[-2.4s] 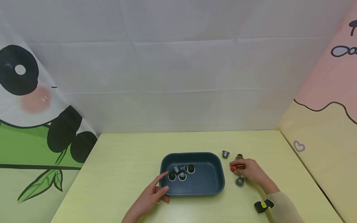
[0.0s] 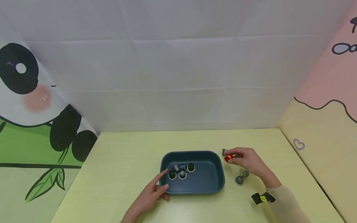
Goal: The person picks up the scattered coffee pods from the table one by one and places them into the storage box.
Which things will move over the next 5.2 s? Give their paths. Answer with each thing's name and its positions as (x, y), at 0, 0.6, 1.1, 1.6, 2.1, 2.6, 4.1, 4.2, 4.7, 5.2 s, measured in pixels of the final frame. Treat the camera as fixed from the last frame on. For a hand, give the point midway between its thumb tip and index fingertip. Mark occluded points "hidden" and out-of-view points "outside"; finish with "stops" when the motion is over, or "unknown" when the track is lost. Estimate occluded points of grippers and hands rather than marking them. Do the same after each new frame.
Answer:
red coffee pod: (228, 158) (219, 155) (209, 153) (201, 149) (196, 145) (193, 147) (191, 170) (191, 170) (193, 176) (193, 176)
right hand: (221, 157) (213, 154) (203, 152) (196, 148) (191, 143) (187, 145) (184, 168) (184, 168) (183, 166) (183, 162)

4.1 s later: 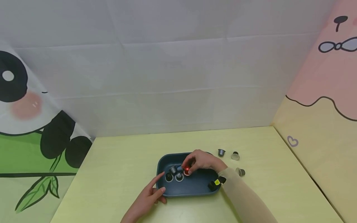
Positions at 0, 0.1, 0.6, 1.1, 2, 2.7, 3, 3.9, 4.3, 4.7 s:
right hand: (180, 170) (181, 170) (180, 168) (180, 164) (188, 154) (208, 149) (214, 153) (233, 166) (235, 171) (235, 173)

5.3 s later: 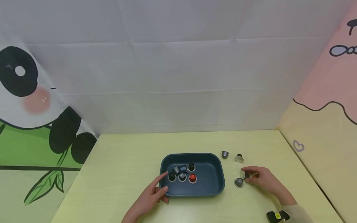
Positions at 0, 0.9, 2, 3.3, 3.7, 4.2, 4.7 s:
dark gray coffee pod: (244, 175) (244, 176) (247, 171) (242, 166) (237, 168) (230, 166) (222, 159)
right hand: (237, 174) (237, 175) (240, 170) (236, 166) (231, 169) (224, 167) (216, 158)

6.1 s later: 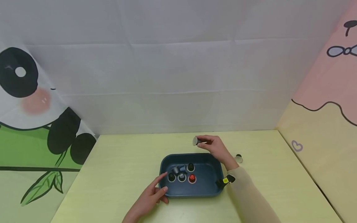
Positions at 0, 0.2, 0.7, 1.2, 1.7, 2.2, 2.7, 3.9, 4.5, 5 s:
dark gray coffee pod: (197, 141) (195, 144) (187, 160) (189, 169) (189, 171) stops
right hand: (192, 141) (190, 144) (183, 159) (184, 169) (184, 169) (184, 168) (184, 164) (201, 153) (217, 157) (226, 165)

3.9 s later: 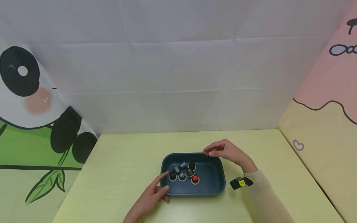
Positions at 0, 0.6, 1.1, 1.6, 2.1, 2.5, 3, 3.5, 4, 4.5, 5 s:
silver-gray coffee pod: hidden (239, 181) (239, 181) (239, 181) (239, 181) (239, 181) (239, 181) (240, 178) (241, 172) (240, 165) (237, 160)
right hand: (202, 152) (218, 156) (226, 164) (231, 173) (233, 180) (233, 182) (233, 181) (233, 176) (234, 171) (233, 164) (230, 159)

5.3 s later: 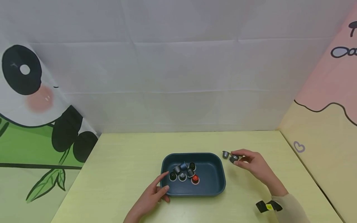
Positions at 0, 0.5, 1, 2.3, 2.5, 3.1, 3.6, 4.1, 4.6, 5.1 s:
silver-gray coffee pod: (234, 159) (227, 156) (215, 158) (195, 149) (193, 145) (189, 152) (188, 162) (186, 168) (186, 172) (187, 174)
right hand: (228, 158) (220, 156) (210, 156) (189, 149) (188, 145) (184, 151) (183, 161) (181, 167) (181, 169) (180, 166)

